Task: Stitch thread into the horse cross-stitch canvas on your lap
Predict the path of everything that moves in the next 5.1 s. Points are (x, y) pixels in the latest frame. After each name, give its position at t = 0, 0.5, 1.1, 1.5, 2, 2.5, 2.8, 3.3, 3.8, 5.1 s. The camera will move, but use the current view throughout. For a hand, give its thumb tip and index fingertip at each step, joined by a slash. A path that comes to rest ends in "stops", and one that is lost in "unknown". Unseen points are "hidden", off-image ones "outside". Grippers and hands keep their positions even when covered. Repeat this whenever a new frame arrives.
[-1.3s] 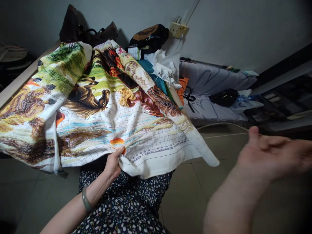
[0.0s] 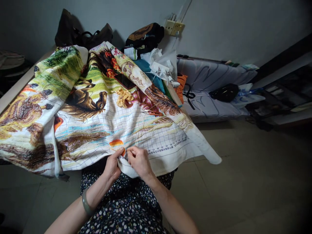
needle with pale yellow thread: (126, 150) (126, 151) (126, 147) (151, 131) (189, 136) (127, 150) (127, 150) (125, 152) (125, 152) hidden
right hand: (128, 151)/(125, 154) (127, 153)/(126, 154) (126, 146)/(126, 144) (159, 127)/(158, 131) (202, 131)/(201, 137) (129, 151)/(125, 151) stops

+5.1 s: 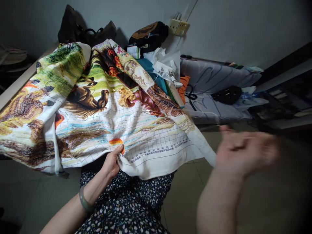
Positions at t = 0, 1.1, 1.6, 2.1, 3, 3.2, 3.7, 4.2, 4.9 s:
needle with pale yellow thread: hidden (126, 149) (126, 150) (127, 150) (281, 137) (167, 148) (128, 148) stops

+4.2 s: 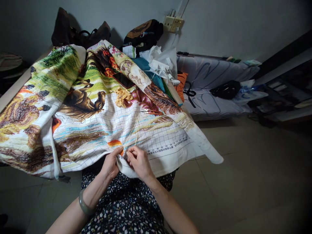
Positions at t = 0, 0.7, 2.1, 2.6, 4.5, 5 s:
needle with pale yellow thread: (126, 151) (127, 150) (127, 150) (126, 149) (276, 126) (128, 149)
right hand: (128, 152)/(126, 154) (128, 151)/(128, 150) (129, 152)/(125, 152) (129, 151)/(125, 151) (272, 117)/(260, 126) (130, 151)/(127, 151)

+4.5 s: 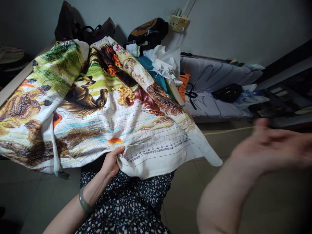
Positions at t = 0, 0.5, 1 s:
needle with pale yellow thread: (280, 131) (128, 148) (127, 147)
right hand: (276, 122)/(264, 131) (130, 150)/(127, 150) (129, 149)/(126, 151)

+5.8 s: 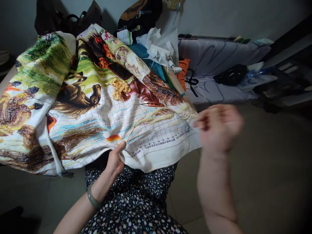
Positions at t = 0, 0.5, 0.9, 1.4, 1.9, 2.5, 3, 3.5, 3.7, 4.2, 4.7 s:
needle with pale yellow thread: (195, 121) (154, 136) (129, 145) (128, 145) (127, 148) (127, 147) (127, 143) (268, 118) (141, 142) (128, 145) (128, 145)

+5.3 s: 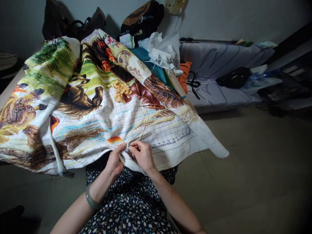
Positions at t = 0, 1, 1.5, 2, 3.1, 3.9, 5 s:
needle with pale yellow thread: (128, 148) (241, 120) (130, 145) (129, 145) (129, 143) (242, 124) (129, 146)
right hand: (129, 147)/(129, 148) (248, 112)/(236, 120) (133, 146)/(129, 148) (131, 147)/(128, 148) (130, 144)/(130, 143) (229, 122)/(229, 133) (131, 147)/(130, 149)

